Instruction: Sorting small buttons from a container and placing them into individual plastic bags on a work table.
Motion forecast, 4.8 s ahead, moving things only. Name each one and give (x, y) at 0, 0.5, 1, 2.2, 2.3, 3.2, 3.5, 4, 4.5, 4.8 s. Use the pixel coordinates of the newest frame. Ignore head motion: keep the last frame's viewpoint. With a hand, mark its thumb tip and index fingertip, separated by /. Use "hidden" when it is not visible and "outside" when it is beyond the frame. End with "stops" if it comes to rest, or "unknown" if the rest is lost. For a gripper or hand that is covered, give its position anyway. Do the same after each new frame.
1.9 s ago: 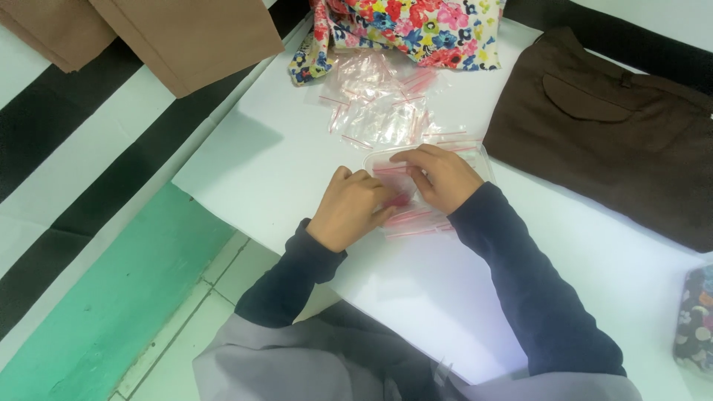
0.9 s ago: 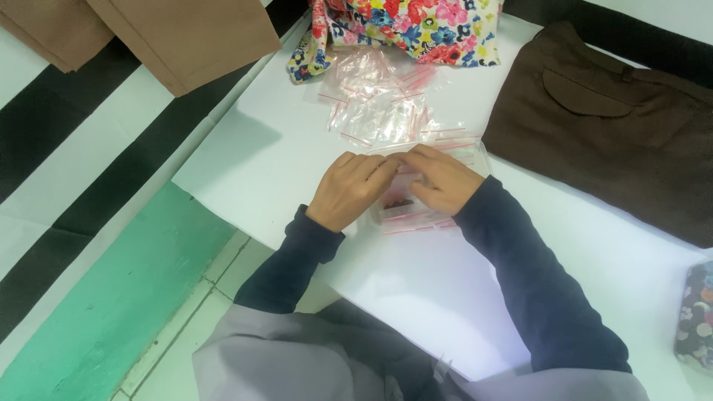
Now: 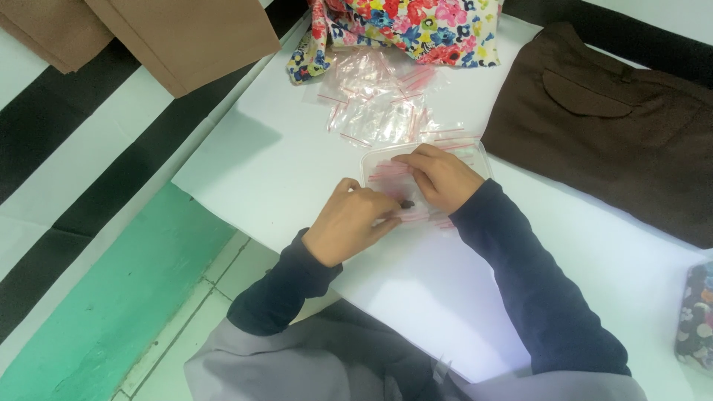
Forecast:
clear plastic box of zip bags: (427, 184) (427, 184) (427, 184) (427, 184) (427, 184) (427, 184) (427, 184) (427, 184) (402, 187) (356, 184)
left hand: (394, 224)/(393, 221) (387, 209)/(389, 192) (387, 205)/(391, 189) (364, 171)/(348, 143) (355, 167)/(347, 147) (434, 212)/(429, 207) (436, 196)/(433, 203) (393, 233)/(353, 147) (381, 238)/(347, 196) (349, 243)/(303, 208)
right hand: (412, 167)/(396, 160) (413, 166)/(396, 161) (408, 179)/(392, 168) (418, 127)/(413, 154) (410, 131)/(411, 160) (457, 227)/(450, 196) (479, 200)/(466, 186) (526, 183)/(497, 166) (502, 180)/(457, 163) (437, 166)/(398, 154)

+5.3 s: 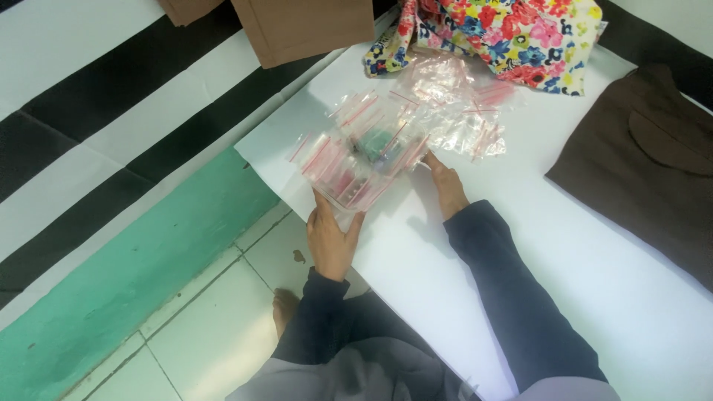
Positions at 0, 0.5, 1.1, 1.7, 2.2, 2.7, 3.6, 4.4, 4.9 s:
left hand: (359, 213)/(314, 185) (381, 231)/(335, 204) (498, 259)/(500, 223) (674, 376)/(711, 342) outside outside outside outside outside
right hand: (435, 159)/(419, 141) (443, 177)/(426, 157) (503, 256)/(506, 235) (695, 385)/outside outside outside outside outside outside

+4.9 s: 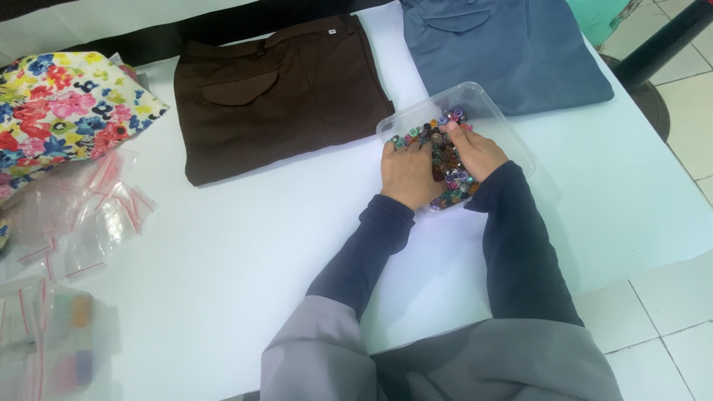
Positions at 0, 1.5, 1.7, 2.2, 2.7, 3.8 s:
small teal button: hidden hidden hidden (443, 145) (442, 135) (318, 196)
left hand: (444, 184)/(428, 152) (447, 159)/(441, 136) (445, 152)/(440, 140) (439, 150)/(443, 138) (440, 143)/(441, 133) (313, 202)/(314, 193)
right hand: (442, 118)/(451, 129) (452, 129)/(444, 132) (454, 134)/(440, 132) (451, 147)/(442, 125) (443, 134)/(443, 130) (322, 200)/(324, 193)

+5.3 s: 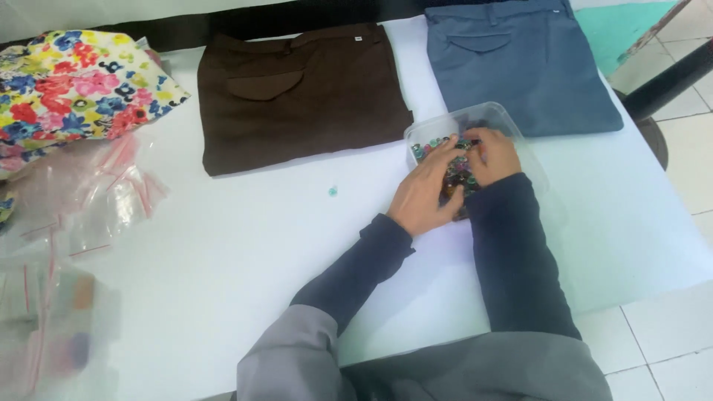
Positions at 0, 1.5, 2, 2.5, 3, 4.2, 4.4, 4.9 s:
small teal button: hidden hidden hidden hidden hidden (458, 140) (427, 162) (334, 204)
left hand: (462, 185)/(463, 150) (448, 156)/(459, 130) (461, 167)/(444, 135) (438, 168)/(438, 172) (454, 155)/(454, 153) (458, 147)/(457, 139) (427, 168)/(425, 162) (328, 209)/(328, 204)
right hand: (472, 148)/(464, 131) (460, 146)/(466, 137) (474, 144)/(457, 127) (464, 175)/(461, 153) (472, 144)/(465, 127) (465, 140)/(462, 131) (433, 161)/(430, 153) (344, 212)/(339, 200)

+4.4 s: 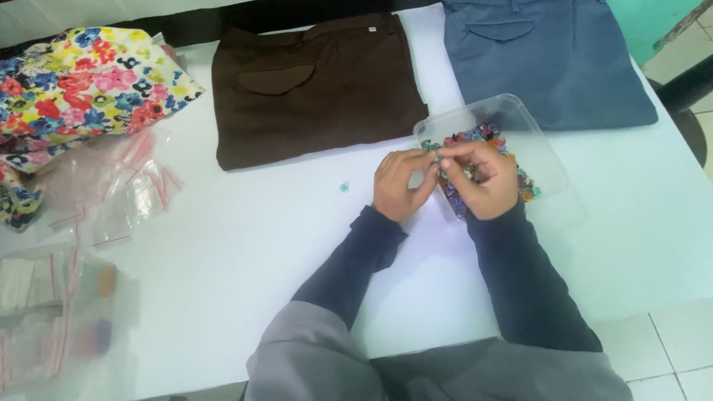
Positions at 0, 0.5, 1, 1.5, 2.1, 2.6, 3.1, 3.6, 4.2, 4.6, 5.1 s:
small teal button: (438, 159) (342, 200) (328, 185) stops
left hand: (437, 166)/(435, 159) (336, 205)/(336, 201) (327, 191)/(326, 183) (328, 191)/(326, 182) (327, 192)/(323, 181) (406, 188)/(405, 165) (463, 159)/(462, 157) (471, 159)/(467, 171) (459, 163)/(460, 153) (468, 159)/(466, 134) (473, 157)/(476, 144)
right hand: (442, 159)/(440, 150) (352, 209)/(348, 197) (343, 188)/(343, 182) (351, 184)/(347, 175) (351, 187)/(350, 175) (421, 156)/(423, 149) (470, 173)/(464, 145) (470, 195)/(462, 146) (475, 159)/(467, 131) (489, 137)/(480, 134) (490, 146)/(481, 136)

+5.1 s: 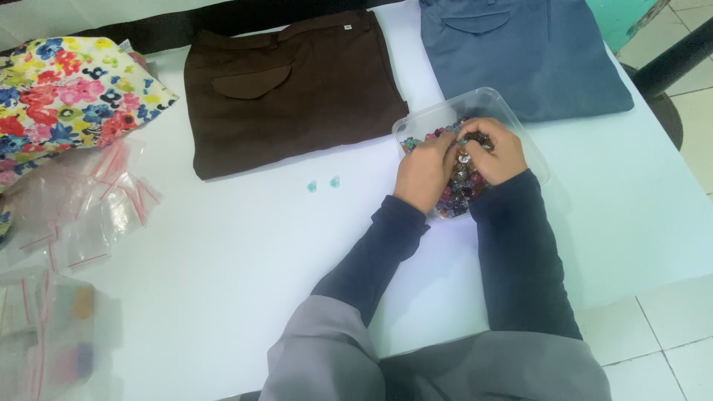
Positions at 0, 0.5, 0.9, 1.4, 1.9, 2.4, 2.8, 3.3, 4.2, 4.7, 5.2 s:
small teal button: hidden (452, 132) (460, 136) (446, 135) (398, 176) (339, 213) (293, 199) (284, 188) (287, 190) (288, 192) (278, 195)
left hand: (453, 151)/(455, 139) (455, 157)/(446, 117) (464, 149)/(457, 133) (448, 145)/(440, 124) (397, 182)/(395, 176) (338, 219)/(335, 212) (296, 204)/(292, 196) (283, 197)/(283, 184) (289, 196)/(286, 186) (291, 197)/(289, 187) (277, 191)/(276, 178)
right hand: (470, 140)/(460, 130) (457, 140)/(457, 129) (471, 124)/(466, 147) (455, 133)/(452, 131) (401, 173)/(404, 172) (341, 211)/(339, 193) (328, 197)/(329, 173) (313, 188)/(314, 180) (337, 185)/(330, 178) (335, 184)/(328, 173) (344, 206)/(335, 197)

